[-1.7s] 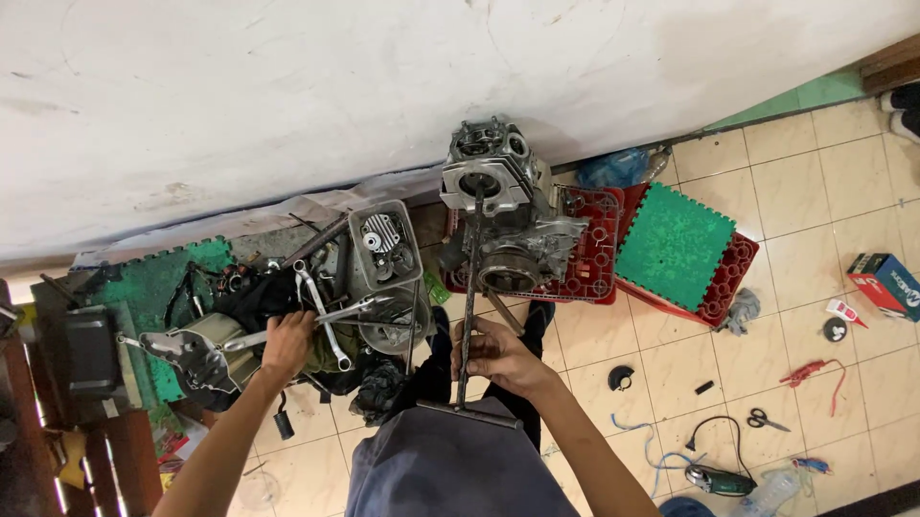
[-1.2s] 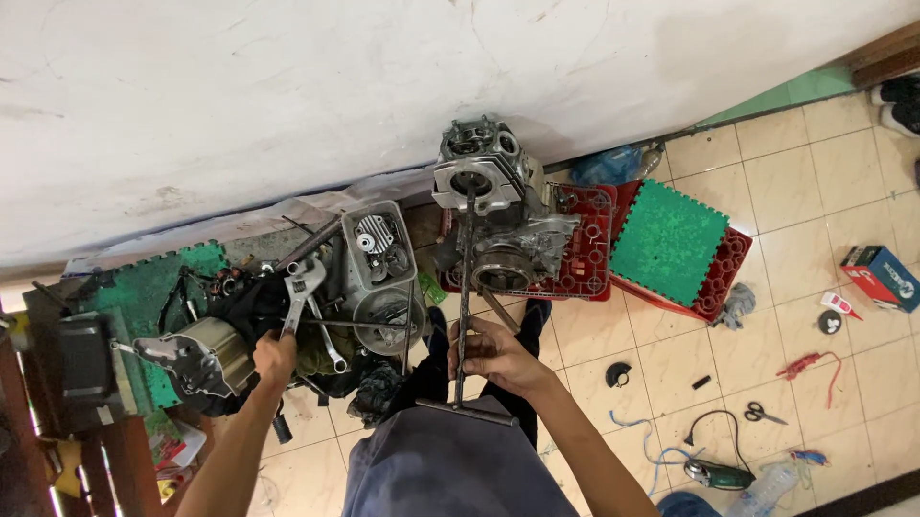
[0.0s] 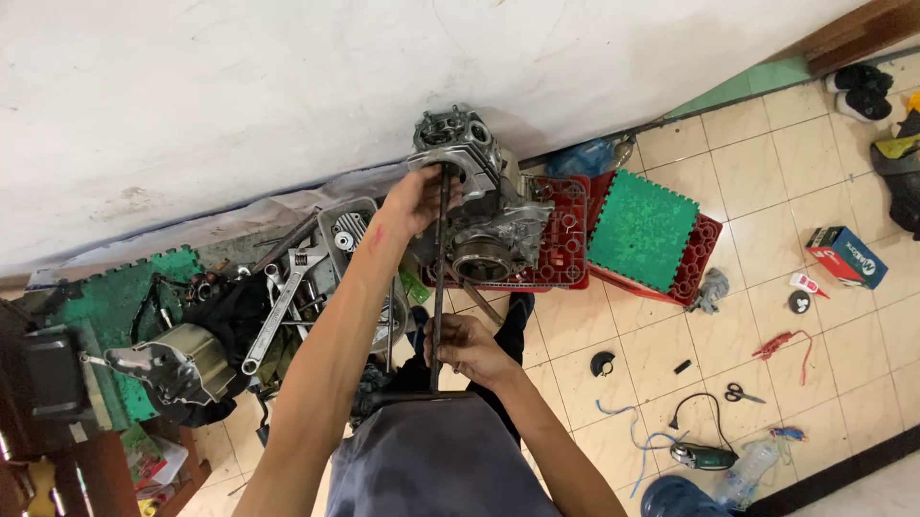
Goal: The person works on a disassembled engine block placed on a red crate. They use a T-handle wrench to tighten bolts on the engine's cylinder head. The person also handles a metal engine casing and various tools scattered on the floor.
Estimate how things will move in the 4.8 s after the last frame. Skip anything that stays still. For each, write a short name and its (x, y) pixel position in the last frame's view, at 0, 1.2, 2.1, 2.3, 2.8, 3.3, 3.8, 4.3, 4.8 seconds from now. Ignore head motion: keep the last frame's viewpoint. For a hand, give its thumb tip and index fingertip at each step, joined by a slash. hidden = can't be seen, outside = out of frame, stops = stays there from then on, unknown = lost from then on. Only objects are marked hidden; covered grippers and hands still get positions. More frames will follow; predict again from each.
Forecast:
T-handle socket wrench: (438, 287) (437, 294) (462, 325) (451, 321) (438, 293) (439, 289) (438, 287) (440, 288) (443, 293)
left hand: (437, 166)/(450, 171) (442, 174)/(453, 178) (361, 312)/(353, 315) (369, 291)/(372, 288) (445, 220)/(443, 202) (448, 212)/(445, 194) (446, 210)/(443, 184) (443, 207)/(440, 183) (442, 204)/(448, 183)
right hand: (438, 352)/(428, 331) (437, 363)/(424, 344) (457, 384)/(450, 369) (447, 378)/(441, 366) (430, 346)/(425, 336) (430, 335)/(421, 323) (436, 330)/(426, 319) (441, 341)/(429, 321) (442, 340)/(435, 323)

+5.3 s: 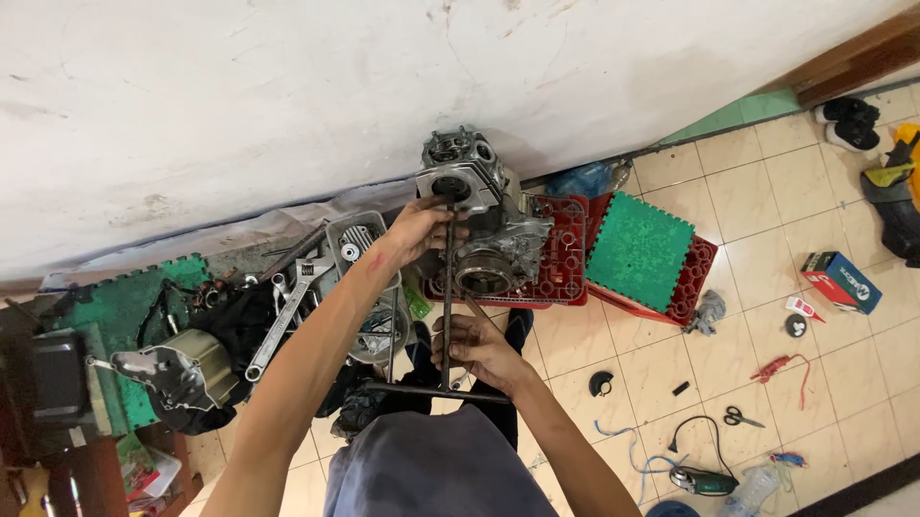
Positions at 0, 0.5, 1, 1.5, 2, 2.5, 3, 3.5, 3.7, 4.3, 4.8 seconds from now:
T-handle socket wrench: (447, 299) (451, 300) (446, 300) (446, 295) (446, 296) (443, 297) (448, 300) (447, 313) (454, 318) (450, 308) (454, 315)
left hand: (448, 213)/(456, 203) (458, 292)/(453, 285) (453, 292)/(455, 288) (431, 401)/(428, 373) (453, 303)/(448, 304) (453, 297)/(455, 300) (454, 298)/(456, 300) (454, 307)/(462, 304) (458, 307)/(467, 303) (445, 305)/(460, 285) (453, 296)/(462, 285)
right hand: (449, 349)/(437, 330) (449, 350)/(443, 333) (447, 349)/(437, 343) (448, 340)/(441, 331) (444, 332)/(437, 320) (453, 385)/(424, 360) (445, 375)/(432, 382) (445, 362)/(434, 361) (454, 370)/(446, 372) (453, 374)/(437, 368) (461, 375)/(449, 365)

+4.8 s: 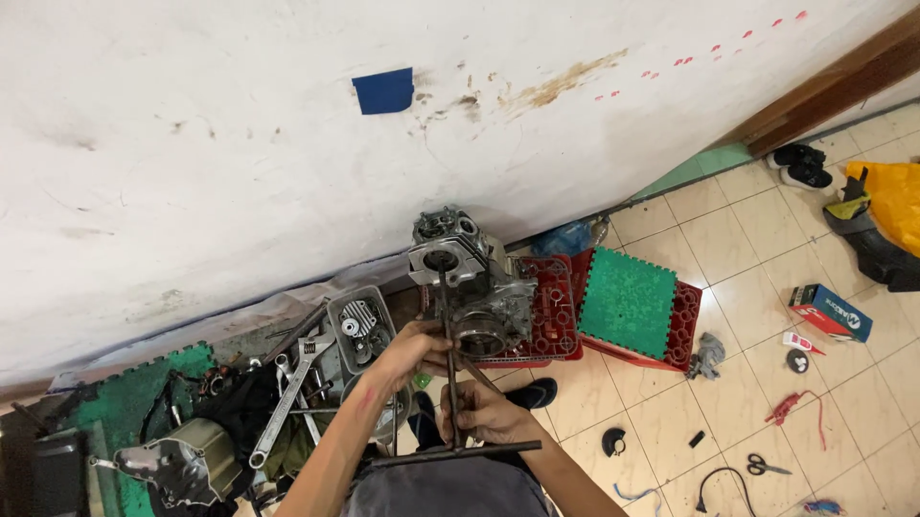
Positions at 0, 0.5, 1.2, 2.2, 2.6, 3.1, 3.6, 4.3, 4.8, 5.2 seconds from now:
left hand: (448, 344)/(455, 333) (454, 340)/(453, 322) (454, 332)/(449, 304) (456, 337)/(459, 316) (461, 335)/(460, 323) (456, 334)/(463, 325) (451, 329)/(461, 328) (451, 337)/(462, 339) (459, 339)/(462, 343) (449, 314)/(457, 314)
right hand: (461, 419)/(449, 412) (460, 412)/(447, 406) (457, 413)/(442, 398) (463, 428)/(441, 400) (462, 424)/(447, 399) (467, 431)/(445, 393) (451, 431)/(441, 392) (457, 425)/(443, 391) (456, 420)/(447, 408) (457, 423)/(444, 394)

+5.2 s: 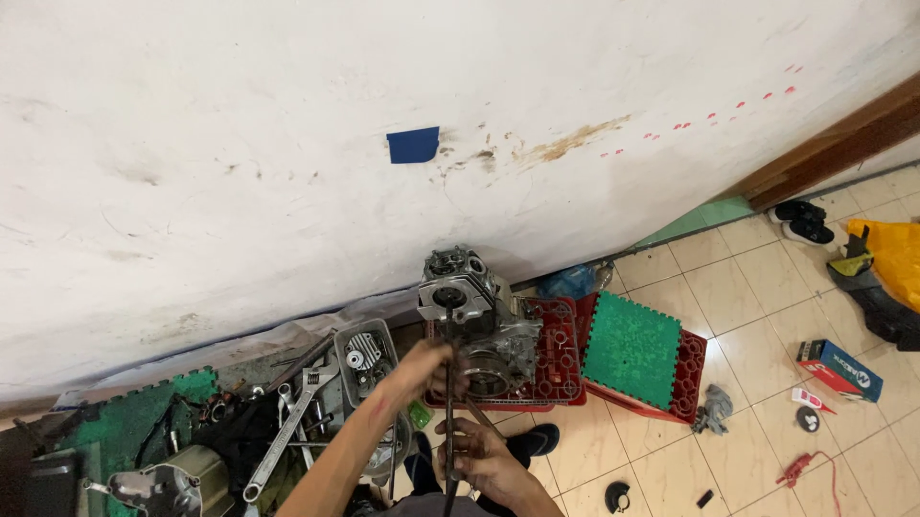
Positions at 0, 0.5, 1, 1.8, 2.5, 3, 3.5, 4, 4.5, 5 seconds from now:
left hand: (450, 348)/(459, 348) (443, 295)/(450, 297) (439, 303)/(455, 304) (445, 310)/(457, 303) (448, 316)/(461, 307) (449, 311)/(454, 307) (443, 298)/(446, 298) (446, 293)/(443, 302) (444, 292)/(449, 296) (437, 299)/(445, 298)
right hand: (454, 460)/(442, 430) (446, 454)/(437, 429) (446, 457)/(435, 439) (440, 461)/(430, 437) (453, 464)/(435, 435) (454, 454)/(442, 430) (452, 446)/(438, 420) (446, 447)/(441, 425) (453, 446)/(439, 409) (447, 444)/(442, 412)

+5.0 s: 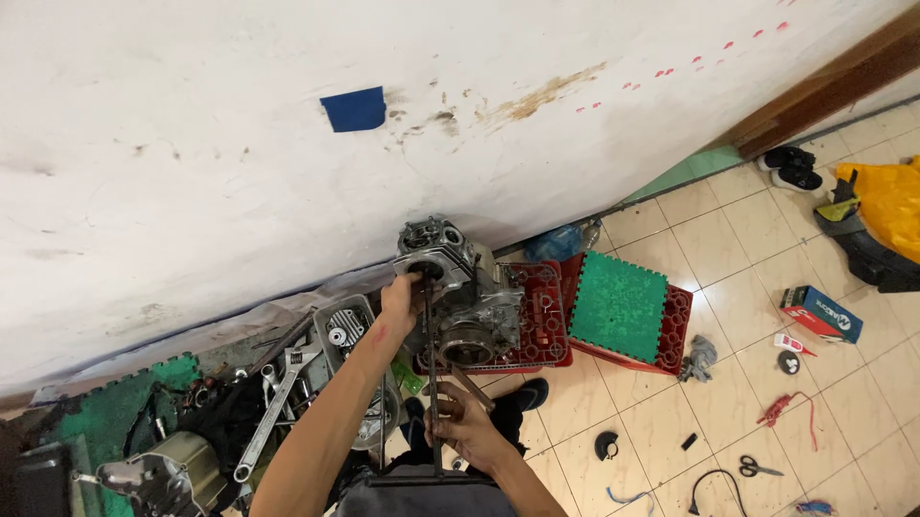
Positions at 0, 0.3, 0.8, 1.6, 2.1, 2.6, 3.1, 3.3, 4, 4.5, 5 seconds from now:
T-handle socket wrench: (433, 378) (432, 379) (426, 407) (435, 453) (437, 451) (455, 407) (476, 423) (471, 418) (470, 424) (466, 432) (453, 411)
left hand: (419, 274)/(427, 273) (428, 271)/(433, 275) (408, 292)/(418, 295) (362, 405)/(360, 400) (346, 396)/(346, 394) (413, 298)/(416, 295) (417, 263)/(428, 269) (419, 261)/(430, 268) (416, 273)/(395, 263) (416, 276)/(404, 240) (410, 338)/(406, 336)
right hand: (431, 421)/(426, 388) (430, 423)/(425, 392) (417, 465)/(423, 428) (429, 482)/(431, 463) (431, 483)/(432, 461) (460, 445)/(449, 440) (481, 452)/(472, 442) (478, 450)/(469, 439) (472, 442)/(461, 434) (468, 450)/(457, 446) (454, 435)/(444, 427)

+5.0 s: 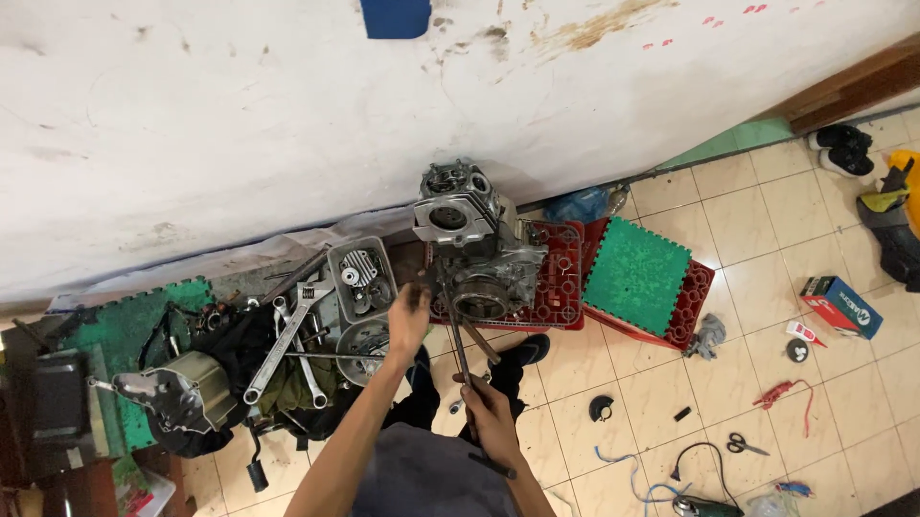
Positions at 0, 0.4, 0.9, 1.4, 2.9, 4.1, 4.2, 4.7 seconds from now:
T-handle socket wrench: (463, 363) (433, 380) (395, 368) (312, 327) (325, 304) stops
left hand: (425, 287)/(421, 285) (405, 320)/(420, 324) (364, 332)/(375, 328) (295, 360)/(289, 355) (294, 362)/(284, 352) (381, 468)/(381, 465) (385, 465)/(389, 464) unknown
right hand: (464, 386)/(454, 378) (423, 386)/(420, 379) (378, 390)/(382, 371) (301, 411)/(307, 396) (468, 409)/(469, 407) (464, 410)/(467, 410) (466, 411)/(467, 410) (496, 396)/(496, 396)

